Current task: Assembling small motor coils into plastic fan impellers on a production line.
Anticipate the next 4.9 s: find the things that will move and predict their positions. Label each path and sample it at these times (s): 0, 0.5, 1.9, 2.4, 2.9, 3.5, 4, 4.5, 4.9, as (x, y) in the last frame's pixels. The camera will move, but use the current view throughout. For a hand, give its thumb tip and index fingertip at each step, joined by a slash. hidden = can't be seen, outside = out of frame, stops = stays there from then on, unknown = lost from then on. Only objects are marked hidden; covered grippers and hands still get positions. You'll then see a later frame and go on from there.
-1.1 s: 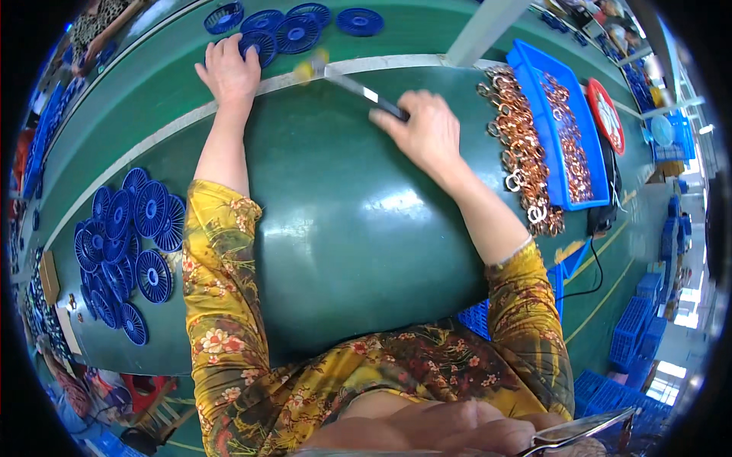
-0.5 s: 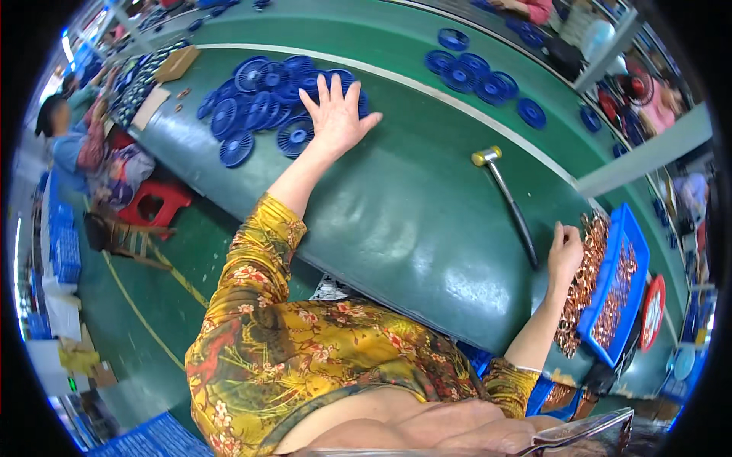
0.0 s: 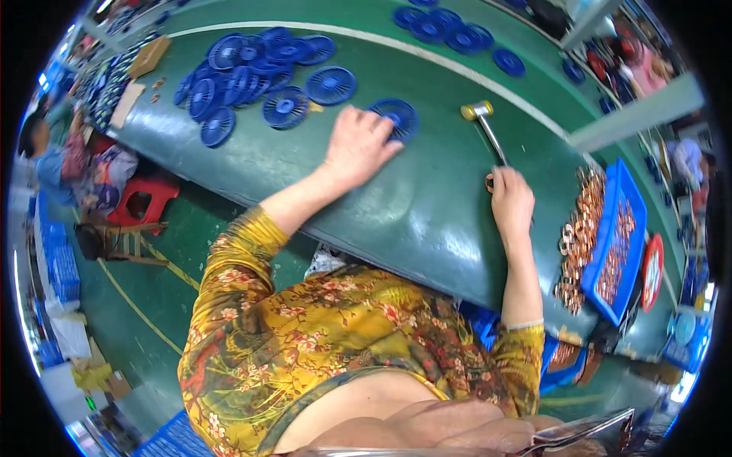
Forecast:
blue spoked plastic fan disc: (392, 121) (385, 124) (451, 207) (452, 222) stops
blue spoked plastic fan disc: (331, 85) (331, 85) (331, 85) (331, 85) (347, 91) (482, 222) (470, 221) stops
small copper ring: (489, 183) (496, 184) (452, 215) hidden hidden hidden hidden hidden hidden
small copper ring: hidden hidden hidden (567, 229) (546, 238) (485, 228) (472, 223) stops
left hand: (396, 146)/(388, 126) (381, 129)/(376, 127) (446, 220)/(458, 193) (413, 127)/(408, 91) (344, 89)/(319, 64) (464, 198)/(465, 192) (461, 221)/(456, 201) (460, 225)/(461, 203) (460, 232)/(463, 199)
right hand: (494, 172)/(497, 178) (490, 197)/(494, 191) (551, 223)/(564, 222) (560, 234)/(558, 241) (538, 243)/(545, 241) (477, 241)/(486, 237) (468, 240)/(474, 234) stops

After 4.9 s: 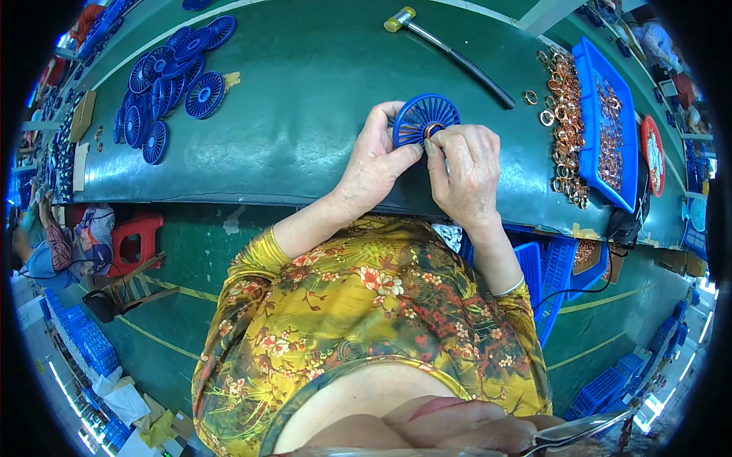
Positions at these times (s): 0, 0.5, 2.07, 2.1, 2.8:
blue spoked plastic fan disc: (427, 127) (428, 125) (390, 90) (380, 92) (360, 93)
left hand: (420, 145)/(411, 110) (424, 147)/(415, 111) (388, 123)/(389, 89) (384, 119)/(390, 87) (213, 83)/(206, 78)
right hand: (433, 145)/(437, 138) (434, 142)/(439, 137) (512, 94)/(521, 86) (523, 96)/(532, 95) (488, 107)/(498, 105)

